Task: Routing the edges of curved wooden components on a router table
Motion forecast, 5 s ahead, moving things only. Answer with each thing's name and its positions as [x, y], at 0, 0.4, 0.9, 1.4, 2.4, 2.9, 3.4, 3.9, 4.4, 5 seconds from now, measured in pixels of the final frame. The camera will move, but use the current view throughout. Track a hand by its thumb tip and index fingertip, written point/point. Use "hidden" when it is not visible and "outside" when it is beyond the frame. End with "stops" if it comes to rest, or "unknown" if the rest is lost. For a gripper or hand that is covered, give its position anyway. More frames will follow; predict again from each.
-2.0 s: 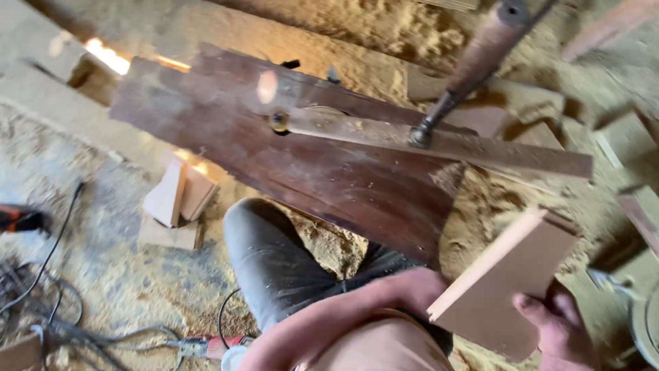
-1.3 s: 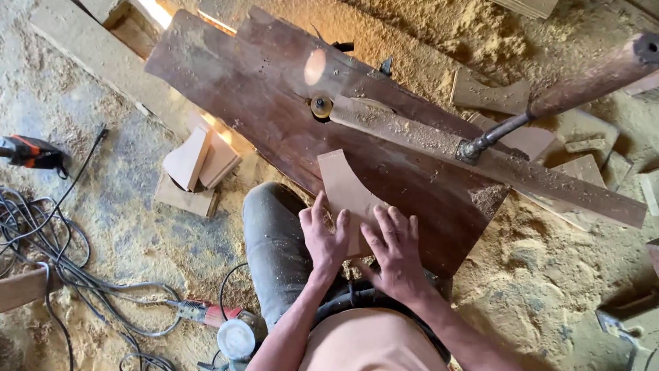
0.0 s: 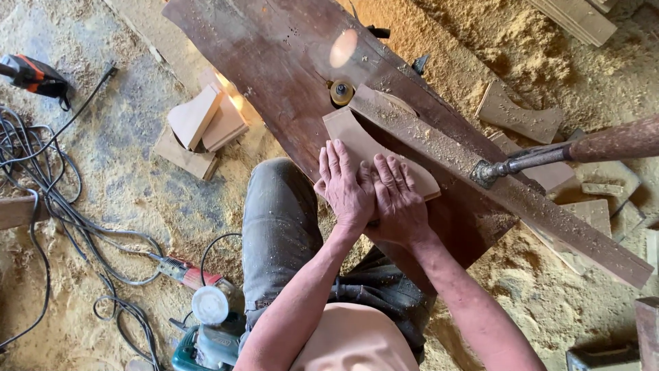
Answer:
curved light wooden piece: [376, 168] [377, 166] [376, 165] [376, 164] [375, 162] [374, 161] [374, 159] [373, 158] [372, 155] [370, 152]
left hand: [366, 164]/[339, 141] [366, 162]/[339, 139] [366, 161]/[339, 138] [365, 160]/[338, 138] [364, 159]/[337, 137] [364, 158]/[337, 136] [363, 157]/[335, 135] [361, 156]/[335, 134] [360, 154]/[333, 132] [358, 152]/[331, 130]
right hand: [363, 216]/[371, 168] [365, 214]/[373, 166] [362, 213]/[373, 164] [363, 212]/[372, 163] [364, 210]/[372, 163] [364, 207]/[372, 163] [364, 205]/[370, 162] [362, 207]/[367, 159] [359, 205]/[366, 155] [360, 203]/[363, 153]

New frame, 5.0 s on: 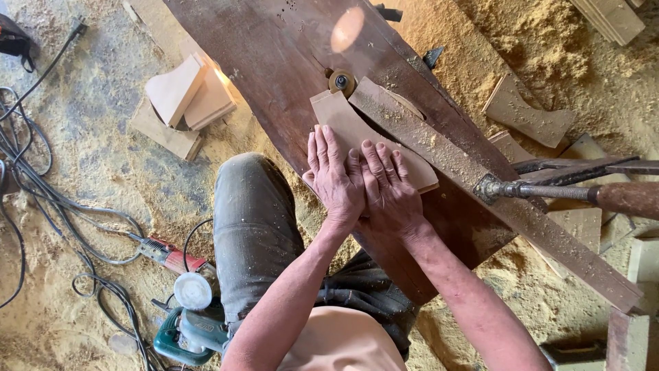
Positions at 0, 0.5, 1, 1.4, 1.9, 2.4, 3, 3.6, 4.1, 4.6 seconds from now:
curved light wooden piece: [369, 155] [367, 151] [365, 149] [362, 148] [358, 142] [356, 137] [350, 134] [344, 131] [340, 128] [336, 125]
left hand: [356, 152]/[328, 127] [355, 150]/[327, 125] [352, 149]/[325, 124] [346, 148]/[323, 123] [341, 140]/[324, 114] [337, 136]/[323, 110] [331, 134]/[319, 106] [326, 128]/[314, 100] [322, 124]/[311, 95] [318, 120]/[307, 91]
right hand: [354, 207]/[362, 156] [355, 206]/[361, 154] [344, 204]/[358, 150] [343, 202]/[356, 150] [340, 193]/[352, 145] [338, 192]/[348, 142] [333, 189]/[340, 141] [330, 187]/[334, 137] [324, 182]/[329, 132] [320, 178]/[325, 128]

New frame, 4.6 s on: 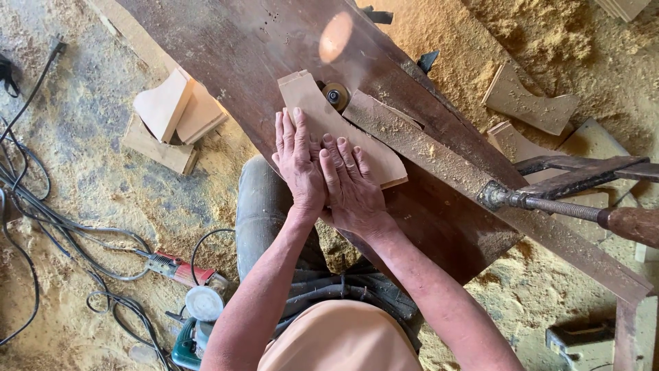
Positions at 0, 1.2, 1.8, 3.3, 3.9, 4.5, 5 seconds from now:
curved light wooden piece: [333, 142] [319, 130] [311, 123] [295, 110] [293, 101] [292, 101] [289, 97]
left hand: [313, 136]/[300, 110] [303, 121]/[289, 93] [295, 112]/[284, 83] [281, 67]/[271, 34] [276, 43]/[276, 13] [271, 42]/[272, 8] [268, 37]/[268, 2]
right hand: [320, 196]/[322, 150] [300, 182]/[304, 137] [288, 171]/[295, 126] [262, 161]/[281, 112] [263, 157]/[275, 107] [257, 153]/[271, 107] [252, 147]/[267, 101]

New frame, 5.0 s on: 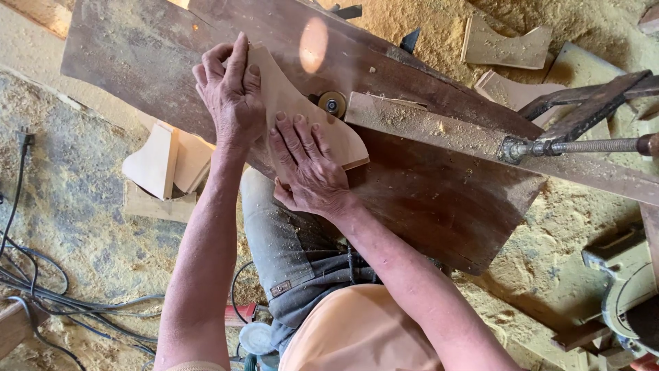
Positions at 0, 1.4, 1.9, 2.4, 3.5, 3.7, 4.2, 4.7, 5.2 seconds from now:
curved light wooden piece: [291, 120] [281, 118] [276, 121] [273, 122] [270, 128] [270, 129] [267, 131] stops
left hand: [251, 68]/[243, 33] [235, 67]/[223, 37] [227, 72]/[212, 44] [217, 82]/[201, 52] [208, 91]/[200, 70] [207, 92]/[201, 74] [201, 99]/[192, 80] [197, 104]/[186, 85] [196, 110]/[183, 91]
right hand: [272, 180]/[272, 131] [266, 184]/[260, 131] [269, 186]/[256, 134] [271, 188]/[254, 137] [280, 189]/[245, 142] [278, 191]/[244, 143] [281, 193]/[241, 147] [282, 193]/[240, 151] [283, 195]/[239, 153]

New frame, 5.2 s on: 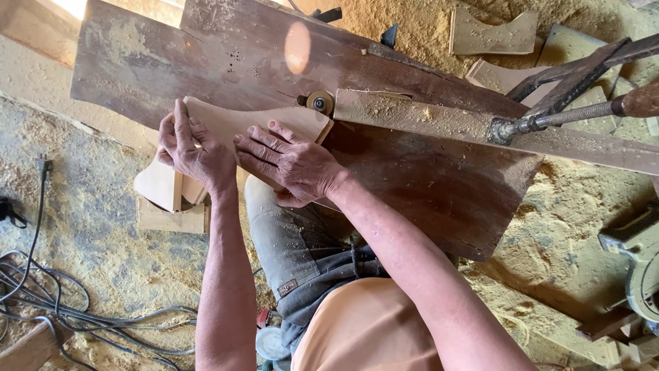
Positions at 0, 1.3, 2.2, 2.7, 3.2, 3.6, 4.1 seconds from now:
curved light wooden piece: [258, 136] [253, 141] [208, 161] [204, 299] outside outside outside
left hand: [192, 118]/[179, 101] [186, 132]/[173, 116] [153, 149]/[116, 152] [156, 302]/[123, 261] [174, 345]/[143, 313] [194, 310]/[173, 306] [206, 353]/[183, 316]
right hand: [280, 193]/[234, 154] [281, 197]/[234, 162] [242, 203]/[190, 183] outside/[255, 343] outside outside outside

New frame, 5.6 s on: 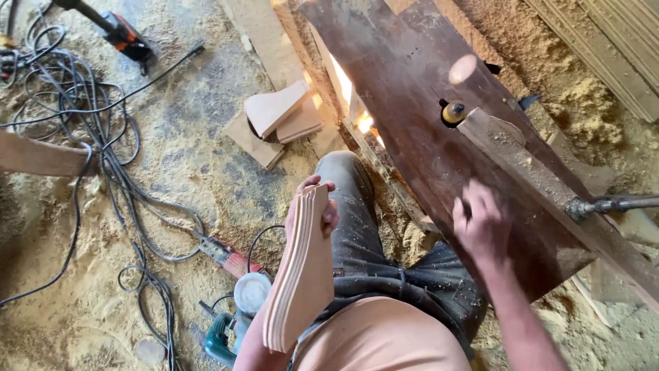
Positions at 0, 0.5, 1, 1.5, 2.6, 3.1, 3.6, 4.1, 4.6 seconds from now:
curved light wooden piece: [301, 268] [402, 237] [493, 226] [480, 212] [489, 189] [498, 207] [493, 209] [500, 273] [488, 273]
left hand: [296, 201]/[314, 178] [353, 182]/[348, 176] [459, 219]/[446, 182] [450, 202]/[431, 167] [469, 200]/[457, 161] [465, 269]/[473, 243] [443, 265]/[446, 248] [461, 285]/[463, 255] [484, 282]/[463, 266]
right hand: [457, 200]/[464, 195] [436, 282]/[459, 242] [498, 235]/[544, 219] [456, 237]/[498, 208] [454, 224]/[494, 201] [473, 252]/[515, 210] [473, 235]/[505, 207] [508, 301]/[505, 242] [520, 290]/[495, 262]

